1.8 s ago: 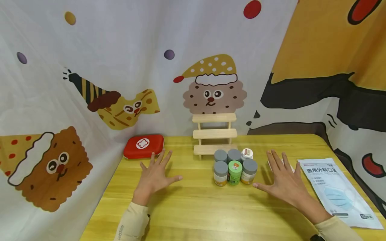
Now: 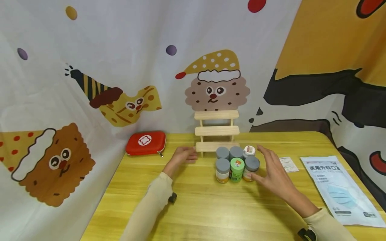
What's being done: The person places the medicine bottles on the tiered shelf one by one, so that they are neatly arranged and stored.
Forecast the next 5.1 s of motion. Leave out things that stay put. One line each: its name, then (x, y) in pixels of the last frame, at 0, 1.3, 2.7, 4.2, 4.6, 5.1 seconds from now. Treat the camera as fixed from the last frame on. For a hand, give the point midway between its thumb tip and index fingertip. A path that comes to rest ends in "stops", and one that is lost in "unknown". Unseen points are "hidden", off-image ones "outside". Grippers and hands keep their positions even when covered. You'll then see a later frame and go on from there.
gray-capped medicine bottle: (251, 168) (251, 168) (261, 143) (237, 111) (229, 108) (218, 105)
right hand: (254, 161) (254, 165) (265, 138) (241, 103) (232, 100) (220, 98)

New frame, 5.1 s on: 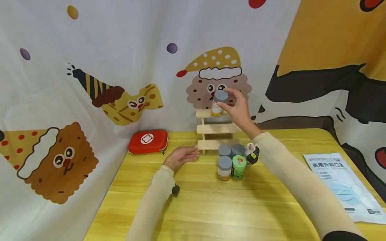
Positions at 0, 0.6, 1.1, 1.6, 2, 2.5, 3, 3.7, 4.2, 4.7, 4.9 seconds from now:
gray-capped medicine bottle: (220, 103) (211, 105) (207, 104) stops
right hand: (221, 96) (213, 99) (208, 97) (207, 97) (207, 99) (211, 105) (220, 114) (228, 143) (238, 158) (240, 163) (241, 164)

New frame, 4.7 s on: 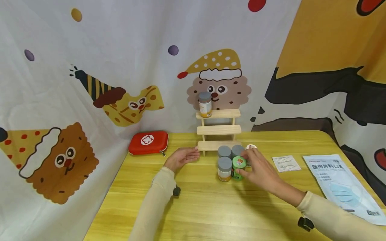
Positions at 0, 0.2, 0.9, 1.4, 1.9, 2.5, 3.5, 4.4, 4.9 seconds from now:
green medicine bottle: (238, 168) (238, 168) (239, 168) (243, 166) (246, 157) (242, 142) (227, 111) (222, 104) (220, 103)
right hand: (240, 164) (241, 165) (242, 164) (246, 162) (249, 152) (246, 136) (231, 105) (224, 99) (223, 97)

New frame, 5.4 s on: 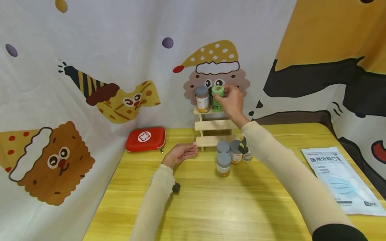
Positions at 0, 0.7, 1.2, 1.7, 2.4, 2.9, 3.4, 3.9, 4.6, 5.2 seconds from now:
right hand: (220, 91) (221, 94) (227, 102) (229, 115) (227, 142) (228, 157) (227, 160) (227, 161) (228, 162) (229, 159)

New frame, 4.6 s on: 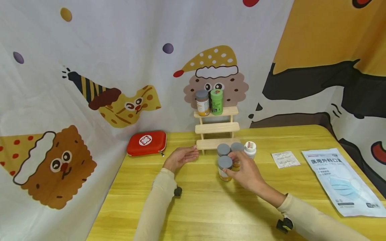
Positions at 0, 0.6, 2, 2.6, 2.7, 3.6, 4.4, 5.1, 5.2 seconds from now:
gray-capped medicine bottle: (225, 168) (226, 165) (229, 129) (233, 110) (232, 108) (231, 101) stops
right hand: (228, 164) (229, 160) (232, 124) (236, 104) (236, 103) (235, 93) (234, 92) (236, 94) (238, 96)

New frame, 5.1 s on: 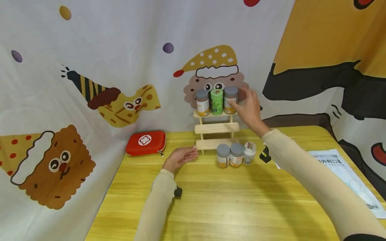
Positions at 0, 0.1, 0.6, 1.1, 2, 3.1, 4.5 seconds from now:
small white medicine bottle: (249, 153) (249, 153) (249, 153) (249, 153) (249, 153) (249, 153) (248, 128)
right hand: (236, 94) (238, 96) (239, 109) (235, 125) (248, 140) (251, 146) (250, 123)

